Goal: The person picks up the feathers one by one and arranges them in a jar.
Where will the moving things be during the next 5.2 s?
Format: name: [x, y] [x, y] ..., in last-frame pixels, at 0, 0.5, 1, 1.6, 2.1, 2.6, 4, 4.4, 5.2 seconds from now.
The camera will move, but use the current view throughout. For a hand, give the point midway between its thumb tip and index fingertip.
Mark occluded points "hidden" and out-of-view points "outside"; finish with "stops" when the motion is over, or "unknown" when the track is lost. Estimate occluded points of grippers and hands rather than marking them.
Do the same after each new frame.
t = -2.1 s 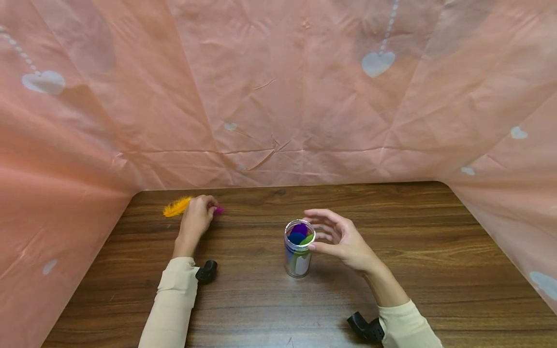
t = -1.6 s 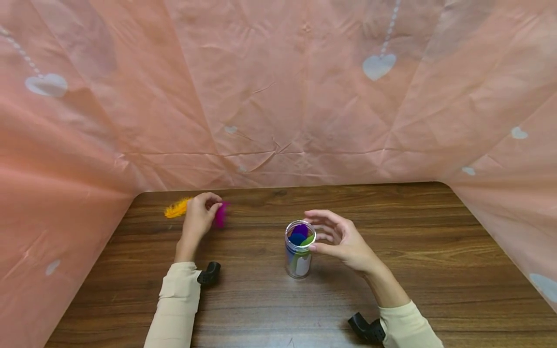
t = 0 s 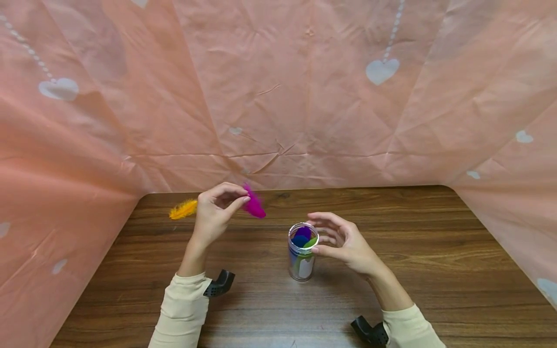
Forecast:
magenta feather: [253, 203] [269, 204] [284, 209] [298, 217] [301, 221] [303, 226] [299, 224] stops
left hand: [254, 196] [267, 199] [282, 204] [300, 214] [306, 223] [307, 225] [264, 209] [252, 207] [234, 205]

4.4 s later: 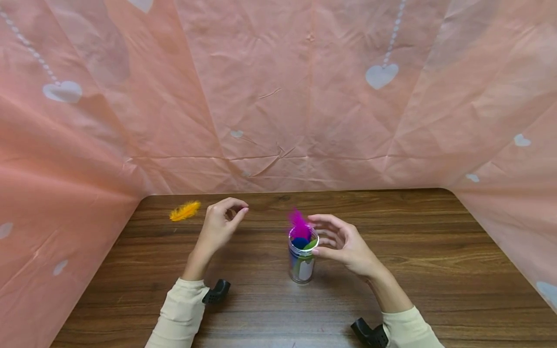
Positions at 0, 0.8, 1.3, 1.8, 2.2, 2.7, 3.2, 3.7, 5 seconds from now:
orange feather: [184, 211] [184, 211] [184, 211] [184, 211] [184, 211] [184, 211] [184, 211] [195, 202] hidden
left hand: [252, 209] [234, 207] [225, 210] [218, 210] [212, 208] [206, 207] stops

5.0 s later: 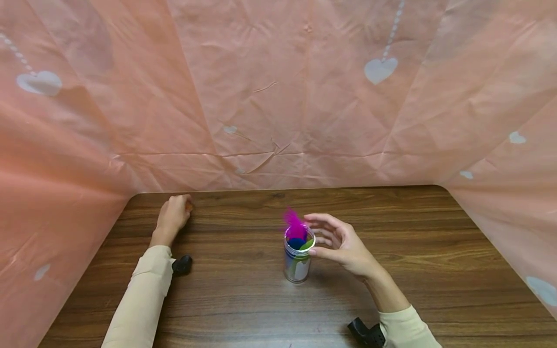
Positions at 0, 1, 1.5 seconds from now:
left hand: [195, 206] [218, 193] unknown

